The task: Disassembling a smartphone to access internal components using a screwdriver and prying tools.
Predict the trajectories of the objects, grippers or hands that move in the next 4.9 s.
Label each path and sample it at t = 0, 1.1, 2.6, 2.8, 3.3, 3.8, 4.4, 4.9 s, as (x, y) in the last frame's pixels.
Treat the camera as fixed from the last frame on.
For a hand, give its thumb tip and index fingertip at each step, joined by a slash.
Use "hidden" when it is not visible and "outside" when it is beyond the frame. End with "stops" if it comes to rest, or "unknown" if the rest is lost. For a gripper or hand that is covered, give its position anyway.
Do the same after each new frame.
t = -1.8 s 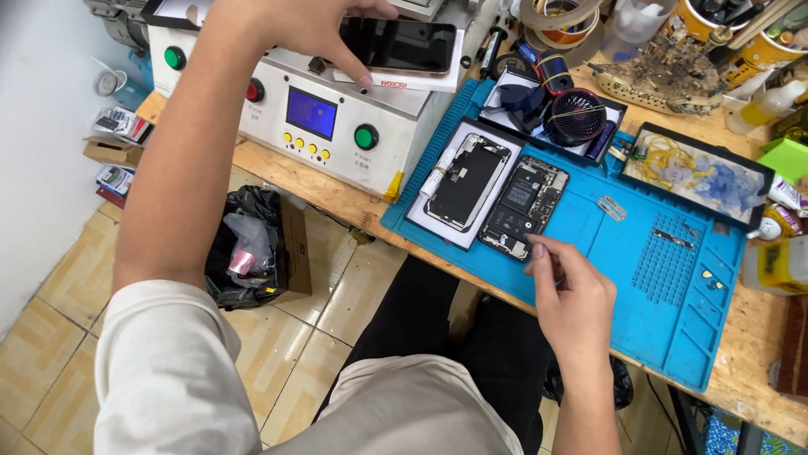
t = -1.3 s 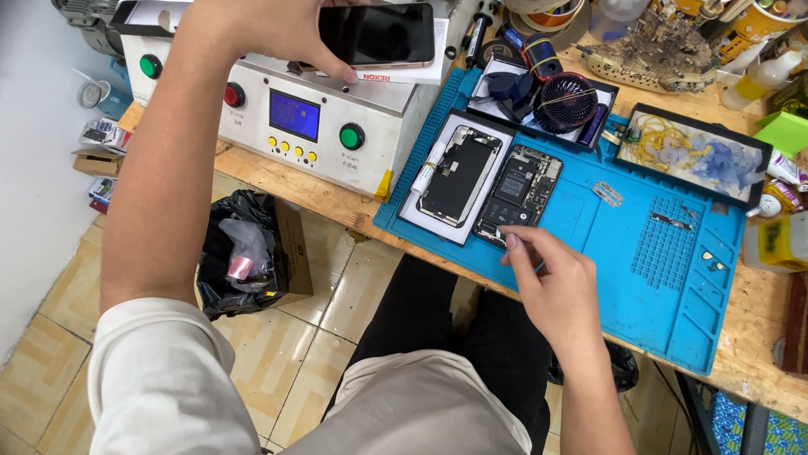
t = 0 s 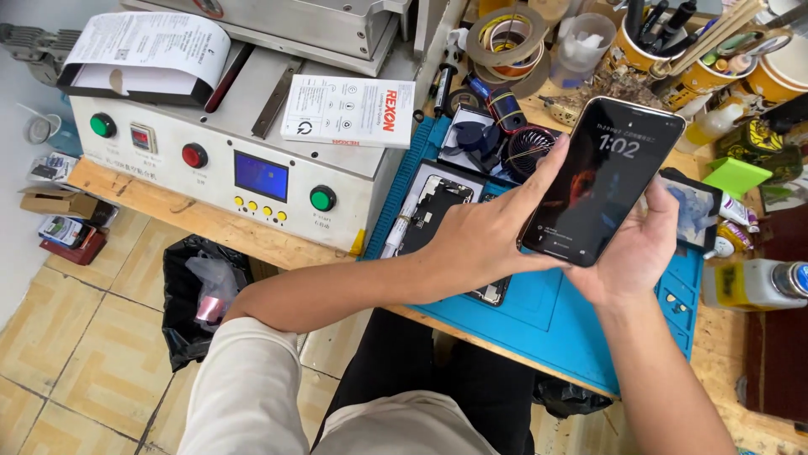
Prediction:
gold smartphone: (602, 181) (589, 205) (563, 265) (537, 314) (526, 404) (603, 368) (586, 336) (569, 329)
white Rexon battery box: (348, 111) (348, 111) (348, 111) (348, 111) (348, 111) (348, 111) (361, 106) (375, 90)
left hand: (572, 263)/(561, 140) (556, 279)/(537, 172) (485, 269)/(491, 175) (448, 339)/(466, 238) outside/(422, 395) outside (345, 141)/(358, 84) (340, 111)/(326, 94)
right hand: (652, 175)/(600, 152) (647, 204)/(577, 179) (610, 216)/(575, 212) (546, 271)/(511, 271) (532, 409)/(528, 374) (612, 370)/(630, 335) (593, 333)/(591, 294) (552, 372)/(590, 294)

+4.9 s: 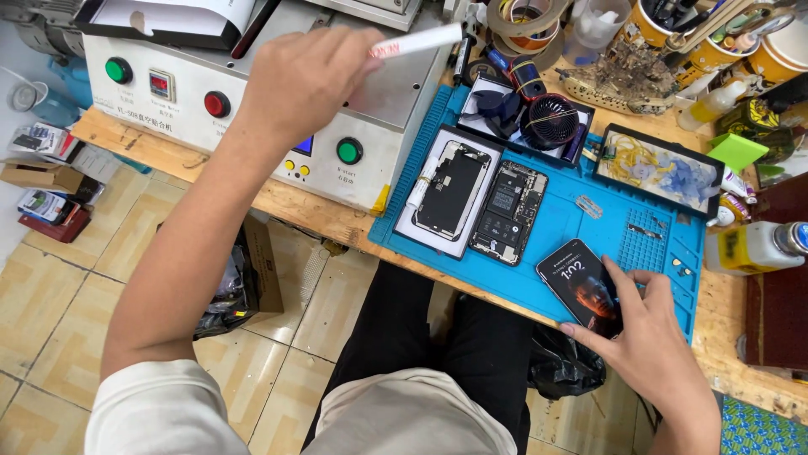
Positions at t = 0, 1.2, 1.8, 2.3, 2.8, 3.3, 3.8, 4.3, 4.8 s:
gold smartphone: (585, 291) (584, 293) (581, 294) (581, 298) (589, 294) (613, 278) (625, 270) (612, 259) (605, 253)
white Rexon battery box: (410, 42) (464, 113) (372, 71) (383, 69) (393, 85) stops
left hand: (381, 54)/(367, 37) (392, 149)/(411, 121) (333, 47)/(336, 54) (364, 35)/(350, 35) (387, 12)/(379, 3) (632, 325)/(646, 206) (627, 309)/(642, 224) (629, 305)/(624, 214) (621, 301)/(616, 212)
right hand: (568, 331)/(606, 257) (569, 332)/(609, 260) (572, 335)/(608, 261) (575, 341)/(598, 261) (584, 336)/(610, 264) (643, 293)/(638, 253) outside outside outside

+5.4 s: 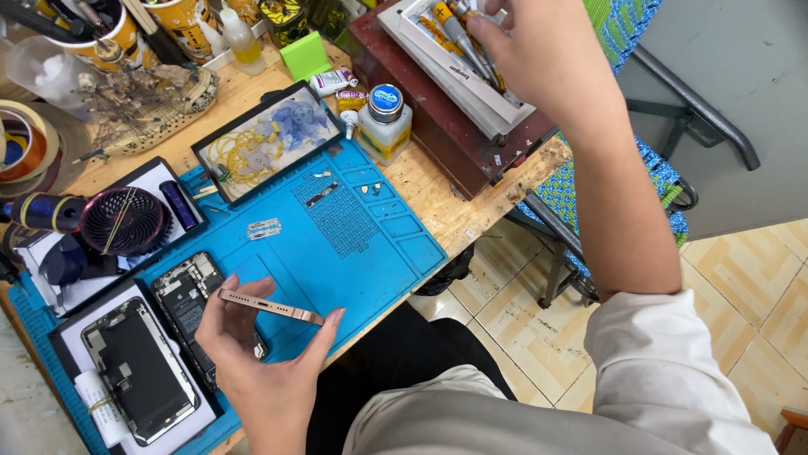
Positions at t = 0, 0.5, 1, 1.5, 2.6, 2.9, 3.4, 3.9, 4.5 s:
gold smartphone: (271, 310) (270, 313) (272, 317) (274, 311) (310, 356) (315, 354) (307, 353) (310, 345) (325, 342)
gray and yellow precision screwdriver: hidden hidden outside hidden (385, 289) (366, 312) (350, 322) (335, 362) (352, 358)
left hand: (338, 314)/(226, 281) (334, 320)/(227, 286) (335, 319)/(231, 284) (319, 315)/(241, 266) (340, 345)/(330, 308) (341, 345)/(331, 308) (330, 343)/(324, 307) (339, 337)/(321, 300) (350, 331)/(328, 301)
right hand: (480, 29)/(495, 23) (473, 41)/(494, 27) (494, 14)/(494, 17) (388, 60)/(378, 64) (370, 324)/(360, 300) (322, 353)/(325, 343) (308, 351)/(327, 330) (293, 372)/(300, 334) (304, 362)/(298, 340)

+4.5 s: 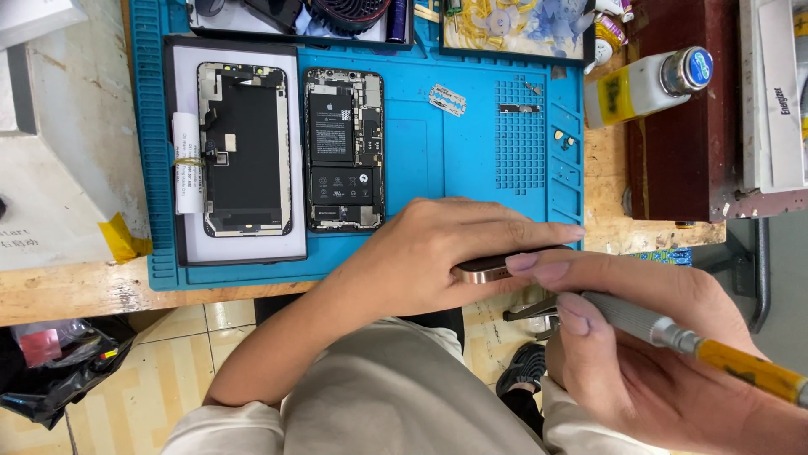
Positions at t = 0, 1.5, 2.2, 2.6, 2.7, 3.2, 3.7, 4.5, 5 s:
gray and yellow precision screwdriver: (682, 340) (696, 323) (682, 332) (697, 314) (690, 323) (731, 273) (726, 260) (692, 339) (701, 324)
left hand: (525, 272)/(568, 237) (534, 284)/(569, 239) (531, 280)/(564, 234) (530, 279)/(559, 237) (525, 282)/(548, 235) (535, 275)/(559, 243) (535, 274)/(563, 238) (538, 276)/(571, 235) (534, 274)/(563, 229)
right hand: (566, 295)/(545, 262) (614, 318)/(622, 291) (750, 351)/(604, 284) (614, 305)/(585, 290) (578, 334)/(590, 261) (608, 286)/(566, 264) (610, 273)/(570, 261) (575, 297)/(547, 272) (627, 311)/(625, 277)

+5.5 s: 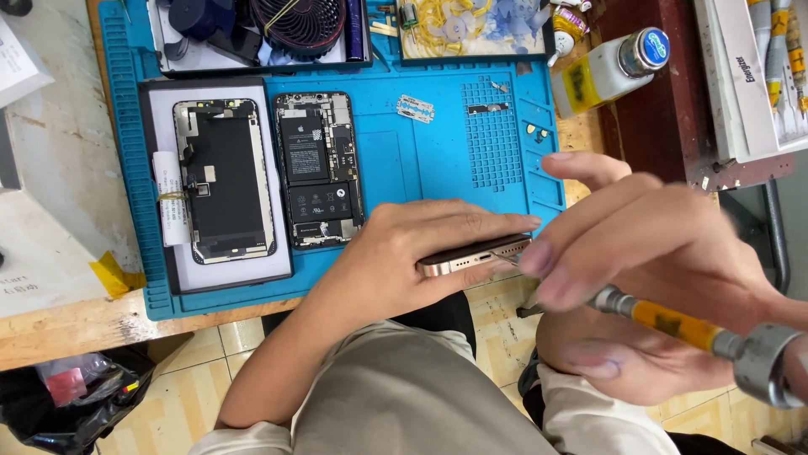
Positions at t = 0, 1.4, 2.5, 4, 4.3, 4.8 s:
gray and yellow precision screwdriver: (641, 311) (649, 290) (662, 281) (583, 308) (568, 302) (603, 308)
left hand: (506, 273)/(530, 223) (505, 276)/(534, 229) (503, 272)/(527, 225) (495, 272)/(514, 235) (495, 270)/(518, 228) (506, 259)/(521, 232)
right hand: (607, 309)/(578, 296) (552, 273)/(688, 291) (607, 322)/(584, 234) (518, 274)/(508, 257) (526, 253)/(518, 253) (575, 249)/(588, 278)

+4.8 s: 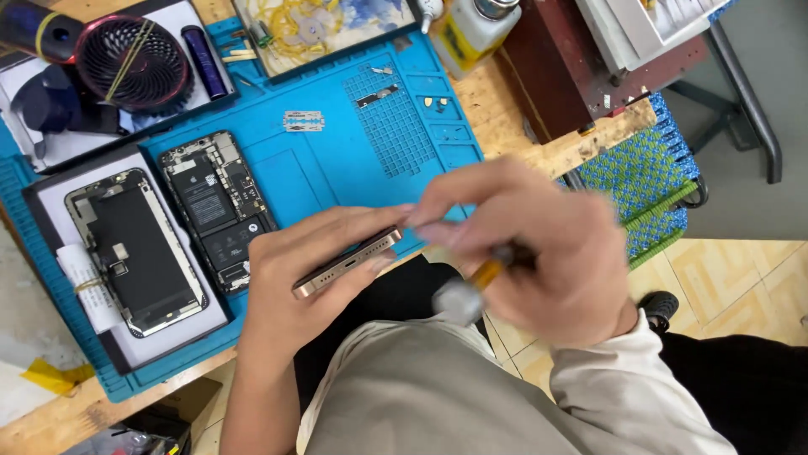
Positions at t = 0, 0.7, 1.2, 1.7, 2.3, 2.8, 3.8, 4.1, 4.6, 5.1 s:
gold smartphone: (347, 262) (349, 268) (352, 269) (351, 266) (354, 270) (351, 268) (333, 275) (321, 279) hidden hidden
gray and yellow precision screwdriver: (484, 276) (503, 127) (467, 116) (467, 116) (493, 123) (445, 301) (367, 315) (349, 334) (332, 330) (320, 335)
left hand: (391, 253)/(401, 220) (395, 251)/(406, 218) (396, 249)/(410, 216) (394, 248)/(408, 215) (400, 255)/(410, 221) (398, 263)/(406, 230) (389, 252)/(369, 268) (367, 259)/(366, 262) (352, 249)/(336, 254) (443, 258)/(426, 229)
right hand: (443, 225)/(464, 250) (478, 122)/(501, 107) (443, 117)/(467, 99) (439, 117)/(462, 99) (462, 119)/(473, 103) (428, 262)/(393, 275) (386, 268)/(353, 286) (377, 256)/(346, 301) (372, 279)/(314, 278) (340, 399)/(280, 266)

